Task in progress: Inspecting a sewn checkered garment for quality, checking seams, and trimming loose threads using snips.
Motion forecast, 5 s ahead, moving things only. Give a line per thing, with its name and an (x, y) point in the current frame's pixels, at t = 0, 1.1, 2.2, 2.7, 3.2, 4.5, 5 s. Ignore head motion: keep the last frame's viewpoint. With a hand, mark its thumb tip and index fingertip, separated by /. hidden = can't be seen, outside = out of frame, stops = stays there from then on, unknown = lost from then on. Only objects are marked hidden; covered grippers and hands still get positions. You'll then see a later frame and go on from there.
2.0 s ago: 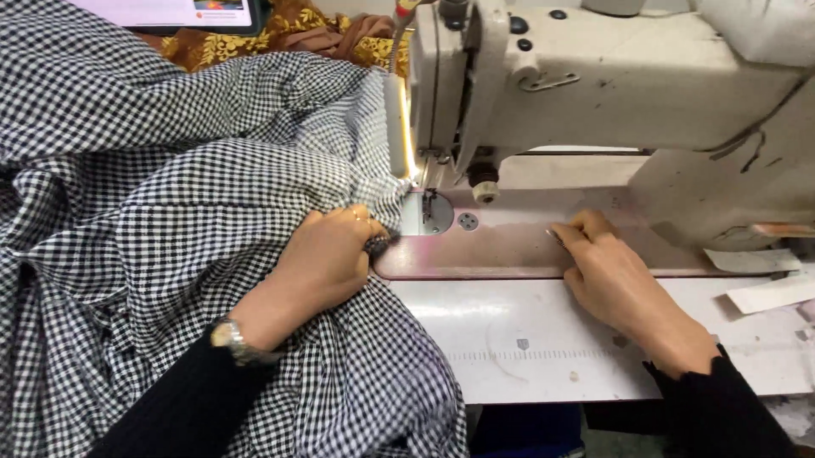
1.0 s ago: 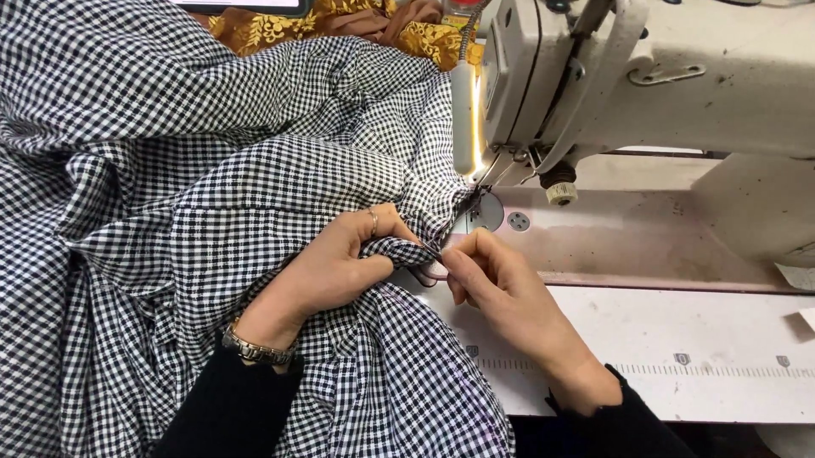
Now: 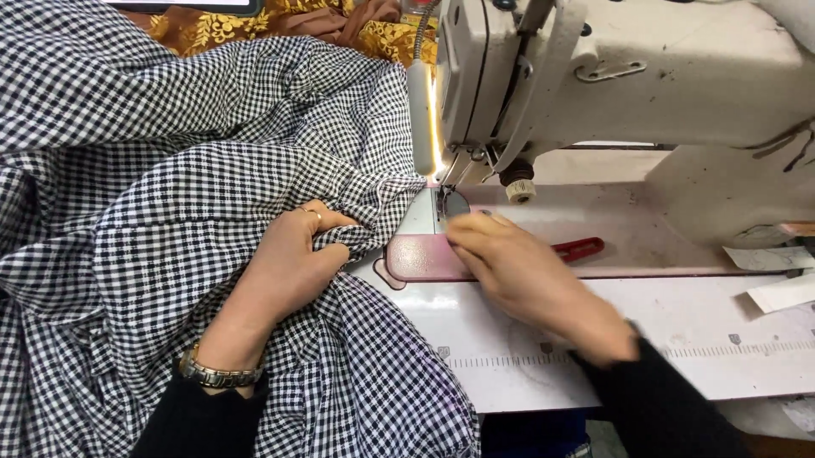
black-and-white checkered garment: (204, 216) (167, 234) (162, 363) (174, 322) (167, 365) (129, 421) (130, 423)
left hand: (332, 254)/(362, 228) (347, 205)/(357, 225) unknown
right hand: (462, 252)/(442, 252) (486, 245)/(488, 257) (489, 291)/(463, 275) (519, 345)/(506, 343) (473, 445)/outside (442, 416)/(401, 393) (433, 418)/(408, 414)

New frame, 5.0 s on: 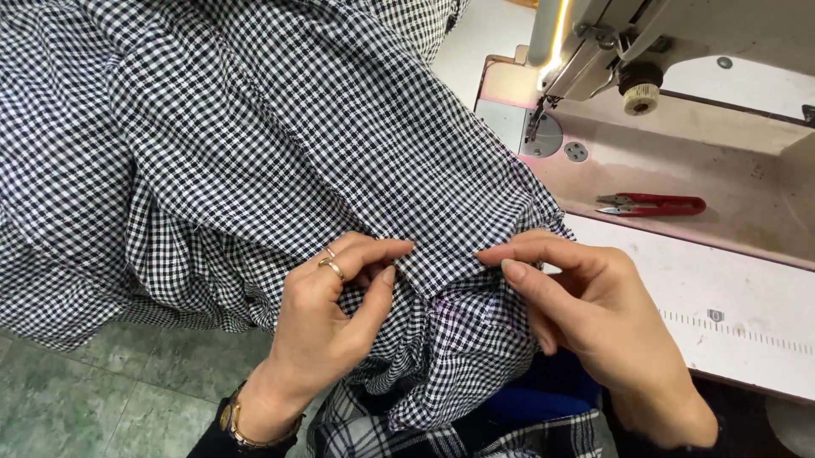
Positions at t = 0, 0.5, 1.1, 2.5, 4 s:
black-and-white checkered garment: (274, 178) (272, 181) (268, 188) (267, 190) (286, 195)
left hand: (392, 270)/(413, 246) (408, 265)/(421, 236) (402, 263)/(415, 238) (404, 280)/(405, 237) (404, 338)/(404, 326)
right hand: (507, 266)/(482, 263) (467, 263)/(492, 257) (623, 334)/(597, 324) (488, 302)/(473, 289) (538, 334)/(571, 353)

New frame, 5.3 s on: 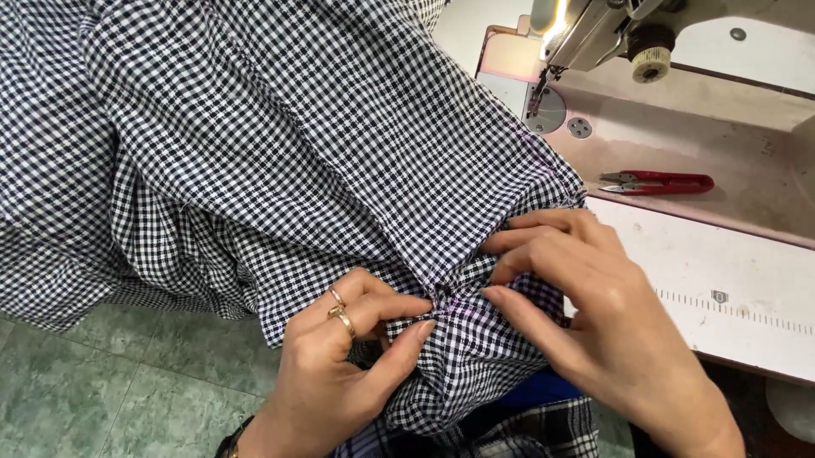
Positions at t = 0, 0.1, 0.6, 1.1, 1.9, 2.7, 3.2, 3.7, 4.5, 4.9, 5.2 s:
black-and-white checkered garment: (280, 172) (277, 174) (268, 178) (271, 180) (268, 179) (271, 177) (272, 178) (274, 178) (257, 105) (260, 82) (204, 70)
left hand: (428, 324)/(428, 305) (427, 326)/(427, 306) (428, 326)/(427, 306) (432, 322)/(428, 294) (433, 323)/(425, 297) (429, 326)/(419, 317) (438, 320)/(414, 301) (417, 284)/(422, 296) (462, 106)/(463, 139) (458, 111)/(438, 161) (453, 158)/(440, 188)
right hand: (488, 301)/(498, 288) (475, 298)/(492, 285) (462, 287)/(470, 296) (475, 295)/(489, 295) (479, 290)/(473, 287) (446, 293)/(452, 267) (458, 291)/(456, 274) (463, 279)/(446, 283) (509, 179)/(513, 150) (485, 170)/(473, 158) (452, 199)/(457, 177)

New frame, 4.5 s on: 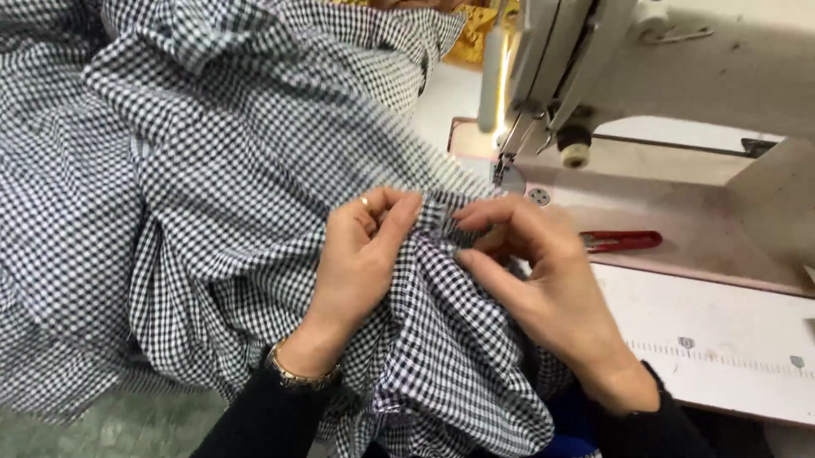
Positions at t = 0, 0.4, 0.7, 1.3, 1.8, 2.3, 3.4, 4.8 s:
black-and-white checkered garment: (248, 216) (252, 192) (208, 186) (116, 163) (113, 149) (63, 130) (89, 82) (91, 151)
left hand: (415, 198)/(420, 222) (417, 198)/(404, 239) (416, 236)/(409, 261) (401, 173)/(392, 197) (408, 173)/(390, 195) (334, 74)/(350, 97) (322, 77)/(313, 105) (411, 199)/(404, 212)
right hand: (458, 254)/(458, 231) (445, 243)/(436, 232) (422, 268)/(425, 249) (443, 222)/(441, 195) (523, 244)/(500, 213) (208, 4)/(232, 38) outside unknown

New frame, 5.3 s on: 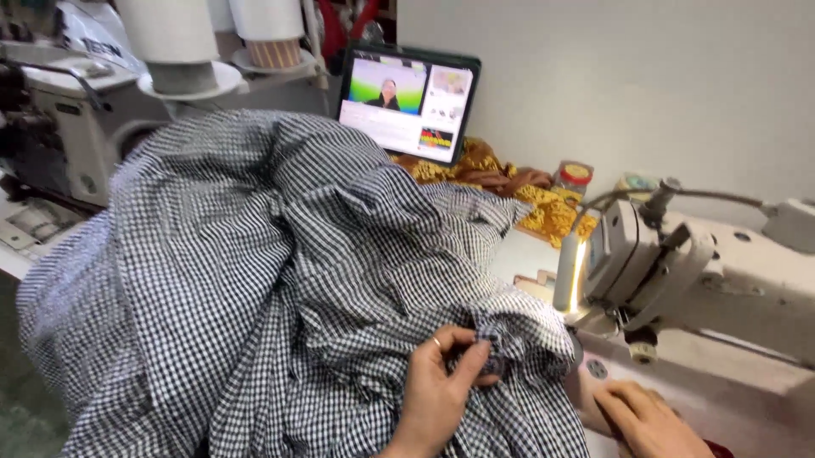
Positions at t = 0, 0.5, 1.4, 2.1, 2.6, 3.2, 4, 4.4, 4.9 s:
black-and-white checkered garment: (287, 293) (343, 313) (361, 314) stops
red thread snips: (653, 425) (649, 430) (557, 365) (542, 387) (559, 366) (545, 345) (548, 343) (544, 342) (542, 338)
left hand: (484, 345)/(485, 346) (486, 355)/(485, 336) (484, 364)/(497, 343) (485, 355)/(491, 331) (479, 361)/(482, 356) (481, 358)/(477, 352) (470, 349)/(467, 339) (492, 358)/(483, 345) (476, 350)/(472, 344)
right hand: (602, 451)/(593, 391) outside/(652, 419) (508, 380)/(521, 382) (491, 412)/(480, 379) (509, 391)/(529, 419) (496, 361)/(495, 351) (504, 368)/(504, 371) stops

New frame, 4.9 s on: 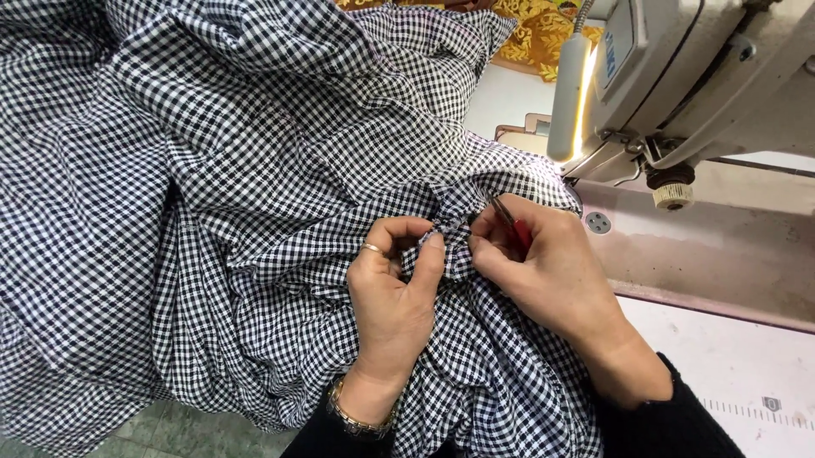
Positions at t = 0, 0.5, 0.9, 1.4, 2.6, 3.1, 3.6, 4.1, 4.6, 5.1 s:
black-and-white checkered garment: (267, 216) (190, 206) (135, 200) (139, 203) (176, 224) (201, 207) (215, 209) (220, 204) stops
red thread snips: (514, 226) (521, 232) (521, 224) (522, 226) (516, 230) (501, 258) (498, 262) (513, 240) (509, 242) (492, 252)
left hand: (437, 237)/(431, 229) (443, 244)/(435, 245) (422, 238)/(422, 250) (437, 250)/(422, 249) (412, 244)/(414, 241) (412, 244)/(415, 233) (426, 247)/(416, 236) (401, 246)/(402, 241) (435, 253)/(415, 239) (419, 252)/(415, 238)
right hand: (474, 244)/(477, 253) (463, 235)/(460, 219) (463, 228)/(461, 234) (463, 234)/(461, 234) (458, 234)/(457, 234) (438, 276)/(444, 281) (441, 270)/(433, 278) (458, 244)/(450, 247) (463, 239)/(436, 240) (491, 219)/(459, 275)

